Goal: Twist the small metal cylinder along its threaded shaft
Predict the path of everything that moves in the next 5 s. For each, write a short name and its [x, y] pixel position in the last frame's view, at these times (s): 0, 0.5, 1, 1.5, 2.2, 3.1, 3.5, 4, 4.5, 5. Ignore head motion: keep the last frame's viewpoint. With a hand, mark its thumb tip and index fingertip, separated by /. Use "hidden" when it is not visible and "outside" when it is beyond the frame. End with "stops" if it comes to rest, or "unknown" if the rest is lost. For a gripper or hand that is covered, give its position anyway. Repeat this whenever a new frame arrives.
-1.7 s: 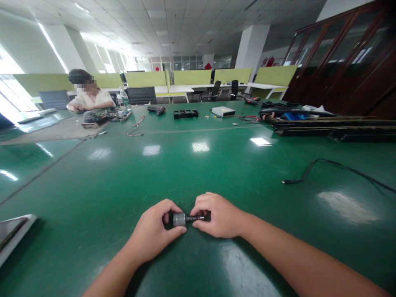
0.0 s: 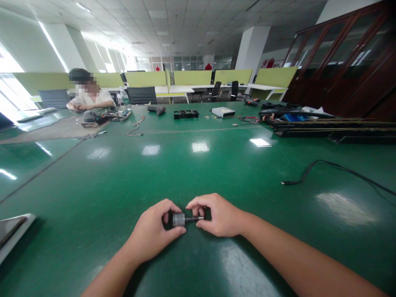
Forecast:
right hand: [200, 225]/[187, 213] [198, 224]/[192, 220] [196, 224]/[191, 221] [195, 226]/[189, 221] [197, 226]/[189, 220] [195, 227]/[187, 220] [195, 229]/[189, 222] [194, 229]/[190, 222] [194, 227]/[191, 223] [195, 228]/[193, 223]

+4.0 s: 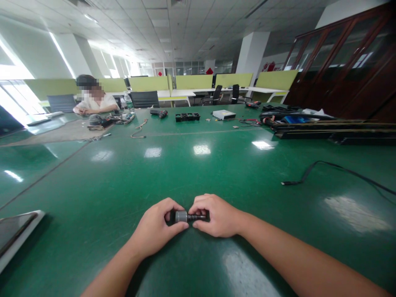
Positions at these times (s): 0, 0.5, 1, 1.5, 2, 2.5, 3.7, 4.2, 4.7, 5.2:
small black coil spring: [194, 217] [195, 216] [196, 217] [194, 214] [197, 214] [209, 207] [193, 214] stops
right hand: [196, 225]/[191, 219] [195, 224]/[192, 220] [196, 225]/[194, 221] [196, 222]/[194, 217] [197, 220]/[197, 217] [209, 211]/[208, 211] [201, 220]/[190, 209] [197, 219]/[192, 215] [195, 222]/[189, 216] [195, 223]/[190, 217]

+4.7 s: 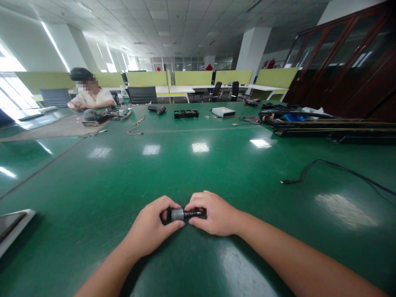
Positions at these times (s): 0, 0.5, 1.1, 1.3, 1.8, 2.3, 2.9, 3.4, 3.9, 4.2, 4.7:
small black coil spring: [190, 214] [190, 215] [191, 215] [191, 215] [192, 215] [192, 215] [195, 215] [206, 212] [191, 215] stops
right hand: [192, 222]/[185, 215] [192, 223]/[187, 217] [192, 223]/[188, 217] [192, 223]/[188, 218] [192, 222]/[190, 217] [193, 221]/[192, 217] [198, 220]/[199, 217] [208, 218]/[207, 217] [199, 221]/[190, 213] [197, 221]/[186, 212] [195, 223]/[188, 217]

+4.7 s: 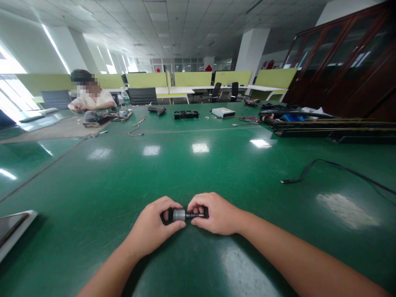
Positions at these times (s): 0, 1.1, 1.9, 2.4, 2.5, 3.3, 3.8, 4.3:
small black coil spring: [192, 215] [192, 215] [193, 215] [194, 216] [195, 215] [208, 213] [192, 214] [191, 216]
right hand: [196, 222]/[189, 217] [193, 222]/[189, 216] [195, 222]/[194, 218] [195, 223]/[196, 218] [196, 222]/[198, 219] [210, 219]/[211, 217] [196, 222]/[189, 213] [192, 222]/[189, 217]

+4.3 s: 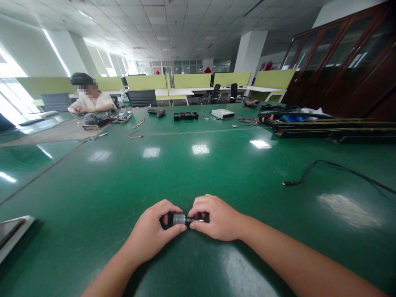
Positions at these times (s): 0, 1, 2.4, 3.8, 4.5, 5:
small black coil spring: [191, 220] [192, 220] [193, 220] [194, 221] [209, 219] [193, 220]
right hand: [192, 226]/[189, 221] [192, 229]/[187, 221] [191, 229]/[188, 222] [192, 231]/[194, 225] [209, 227]/[210, 224] [200, 229]/[192, 219]

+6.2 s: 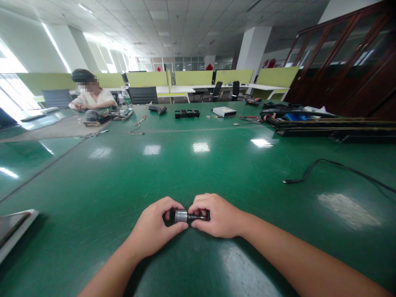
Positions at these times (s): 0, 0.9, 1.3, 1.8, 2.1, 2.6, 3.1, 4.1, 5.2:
right hand: [196, 225]/[189, 219] [194, 227]/[189, 219] [194, 228]/[190, 220] [195, 226]/[191, 220] [194, 228]/[192, 220] [196, 225]/[194, 220] [197, 224]/[198, 221] [203, 223]/[201, 220] [195, 227]/[191, 220]

